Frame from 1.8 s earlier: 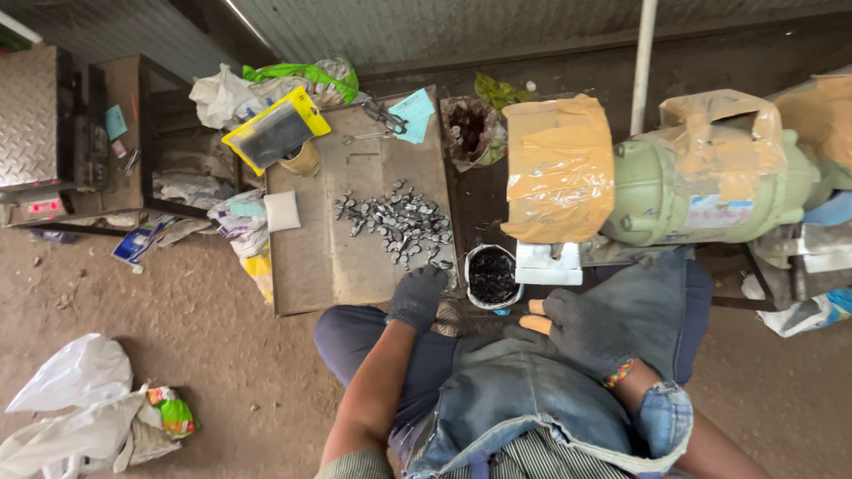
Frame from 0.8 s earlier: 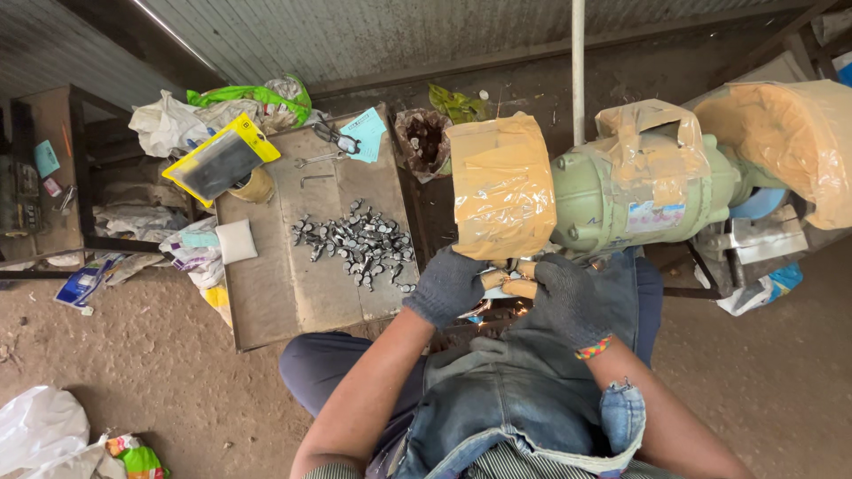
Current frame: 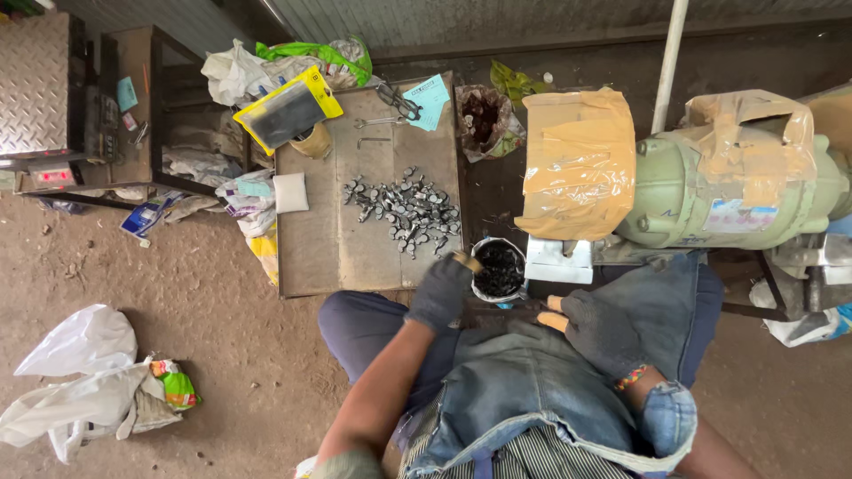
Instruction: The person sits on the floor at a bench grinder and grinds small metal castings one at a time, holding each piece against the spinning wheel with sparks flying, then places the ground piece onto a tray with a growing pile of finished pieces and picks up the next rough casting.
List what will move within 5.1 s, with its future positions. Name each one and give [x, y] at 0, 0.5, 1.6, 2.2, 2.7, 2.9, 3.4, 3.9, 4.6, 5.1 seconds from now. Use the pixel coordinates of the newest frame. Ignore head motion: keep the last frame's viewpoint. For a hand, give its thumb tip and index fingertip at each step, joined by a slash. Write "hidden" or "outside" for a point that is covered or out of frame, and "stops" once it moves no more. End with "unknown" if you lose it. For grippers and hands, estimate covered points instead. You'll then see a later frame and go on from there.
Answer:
small metal casting: hidden hidden hidden [525, 297] [565, 259] [562, 261] [559, 280] hidden hidden hidden
left hand: [469, 287]/[482, 254] [523, 310]/[521, 273] [523, 318]/[531, 292] [514, 303]/[521, 276] [549, 259]/[550, 235] [538, 262]/[545, 247] [532, 295]/[546, 276] [441, 246]/[449, 225] [546, 264]/[541, 232] [539, 261]/[543, 241]
right hand: [543, 321]/[551, 305] [536, 322]/[540, 289] [555, 321]/[555, 304] [535, 321]/[533, 298] [561, 275]/[574, 258] [563, 275]/[569, 255] [556, 298]/[567, 279] [539, 318]/[549, 302] [564, 283]/[575, 266] [557, 272]/[567, 252]

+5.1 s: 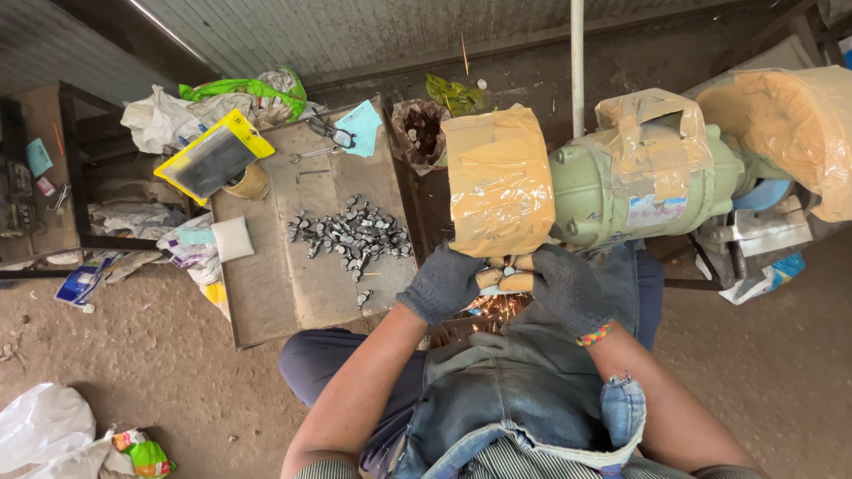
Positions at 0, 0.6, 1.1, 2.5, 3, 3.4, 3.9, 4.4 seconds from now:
small metal casting: [363, 298] [426, 306] [496, 315] hidden hidden hidden hidden hidden
small metal casting: hidden hidden hidden hidden hidden [498, 303] [508, 268] [504, 319]
left hand: [490, 273]/[491, 253] [396, 301]/[387, 278] [489, 310]/[493, 284] [368, 267]/[359, 240] [403, 285]/[398, 277] [482, 304]/[482, 279] [484, 271]/[489, 255] [490, 317]/[492, 302]
right hand: [508, 282]/[514, 261] [500, 332]/[507, 313] [501, 339]/[493, 310] [493, 336]/[509, 322] [487, 331]/[492, 315] [505, 319]/[507, 293] [506, 283]/[509, 262] [522, 318]/[511, 302]

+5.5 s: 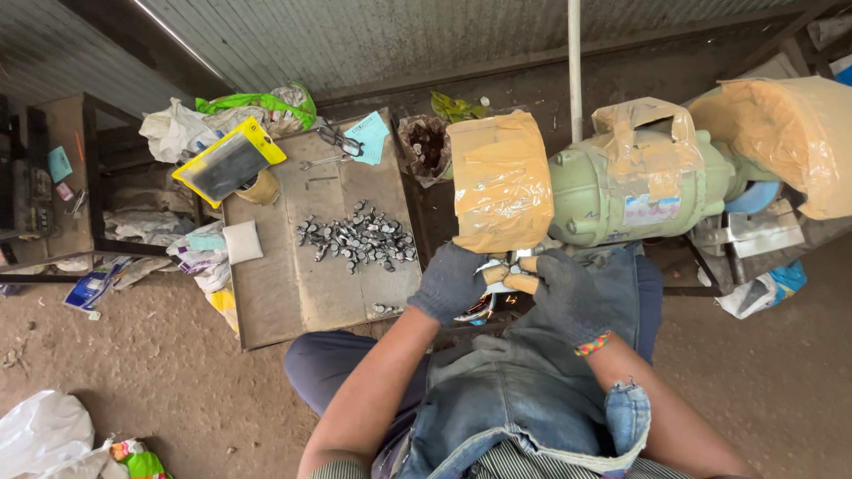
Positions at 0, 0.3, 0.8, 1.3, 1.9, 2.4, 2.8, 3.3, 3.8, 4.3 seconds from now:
small metal casting: [385, 309] [385, 309] [436, 312] [493, 315] [511, 269] [500, 321] hidden hidden hidden hidden
small metal casting: hidden hidden hidden hidden hidden hidden hidden [479, 310] [513, 271] [514, 281]
left hand: [501, 270]/[495, 253] [490, 270]/[490, 257] [433, 313]/[438, 288] [473, 305]/[475, 293] [491, 276]/[495, 262] [484, 330]/[489, 307] [388, 243]/[394, 220] [473, 312]/[469, 290] [503, 274]/[499, 256] [497, 295]/[495, 282]
right hand: [511, 281]/[522, 265] [506, 273]/[509, 256] [505, 340]/[512, 321] [497, 333]/[496, 309] [510, 283]/[511, 263] [509, 330]/[516, 313] [507, 344]/[501, 331] [485, 351]/[482, 305] [511, 281]/[523, 263] [516, 300]/[518, 279]

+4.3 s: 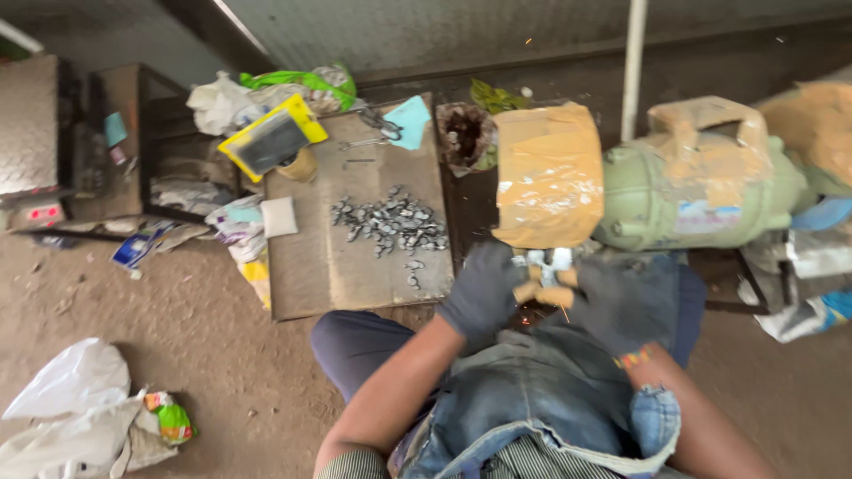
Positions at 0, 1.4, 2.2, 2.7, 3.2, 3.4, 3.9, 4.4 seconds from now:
small metal casting: [413, 281] [549, 266] [519, 310] hidden hidden hidden hidden hidden
small metal casting: [414, 265] [414, 265] [414, 265] [502, 305] [550, 266] [547, 267] [539, 305] hidden
left hand: [528, 292]/[526, 278] [532, 266]/[535, 253] [492, 304]/[498, 285] [491, 304]/[502, 284] [534, 267]/[535, 244] [518, 269]/[530, 255] [528, 311]/[523, 294] [428, 246]/[430, 231]
right hand: [548, 298]/[552, 277] [541, 283]/[550, 262] [530, 329]/[538, 313] [517, 350]/[516, 305] [548, 279]/[555, 262] [543, 286]/[551, 265] [540, 320]/[549, 301] [525, 330]/[535, 314]

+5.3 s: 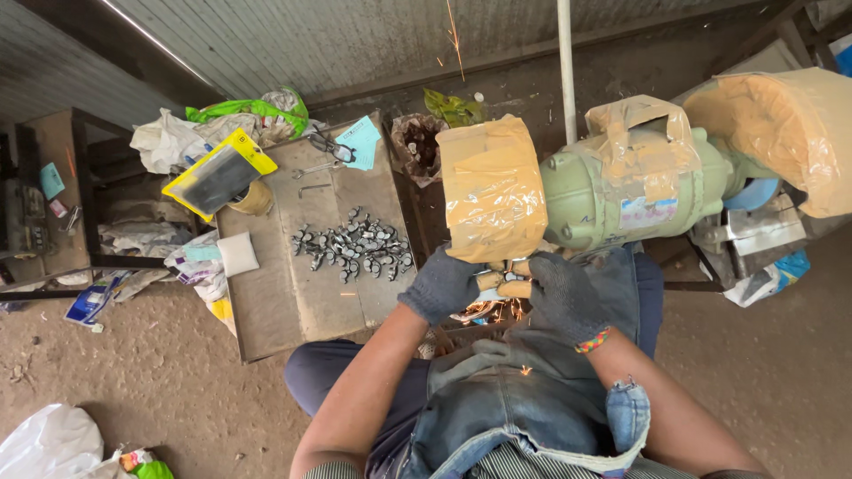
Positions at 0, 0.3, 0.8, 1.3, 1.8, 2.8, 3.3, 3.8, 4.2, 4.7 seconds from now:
small metal casting: [510, 275] [508, 275] [506, 321] hidden hidden hidden hidden hidden hidden hidden
small metal casting: hidden hidden hidden hidden [506, 287] [506, 329] hidden hidden hidden hidden
small metal casting: hidden hidden hidden hidden hidden hidden hidden [479, 312] [510, 274] [508, 279]
left hand: [489, 276]/[495, 264] [490, 283]/[490, 269] [496, 326]/[492, 307] [410, 271]/[407, 248] [494, 299]/[488, 278] [487, 337]/[499, 319] [405, 285]/[409, 250] [470, 314]/[470, 293] [499, 280]/[493, 255] [494, 293]/[494, 276]
right hand: [510, 291]/[513, 270] [523, 274]/[519, 262] [507, 329]/[513, 305] [493, 332]/[502, 313] [507, 311]/[518, 292] [507, 337]/[509, 315] [501, 340]/[510, 322] [486, 347]/[483, 307] [508, 290]/[519, 271] [512, 302]/[503, 284]

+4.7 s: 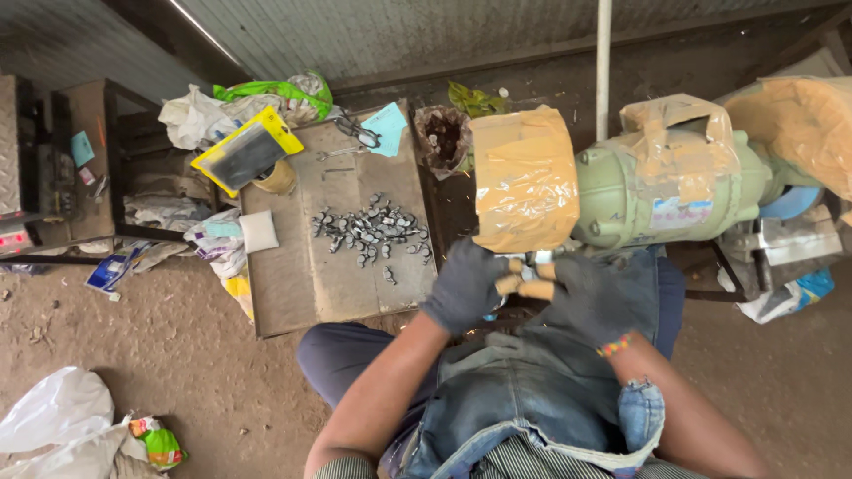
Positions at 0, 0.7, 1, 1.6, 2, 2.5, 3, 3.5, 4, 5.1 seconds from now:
small metal casting: [390, 275] [468, 288] [511, 294] [530, 268] [519, 322] hidden hidden hidden hidden hidden
small metal casting: hidden hidden hidden hidden hidden hidden [529, 275] [524, 268] [511, 315] hidden
left hand: [513, 286]/[515, 269] [439, 288]/[440, 273] [507, 291]/[499, 265] [510, 272]/[514, 255] [507, 327]/[511, 310] [420, 261]/[422, 237] [505, 282]/[497, 260] [505, 269]/[508, 254] [486, 322]/[484, 296] [516, 274]/[510, 252]
right hand: [531, 296]/[523, 277] [503, 342]/[506, 306] [521, 315]/[527, 288] [533, 275]/[534, 256] [521, 329]/[525, 305] [509, 334]/[516, 315] [529, 295]/[541, 273] [527, 276]/[532, 259] [517, 333]/[527, 314] [525, 285]/[535, 268]

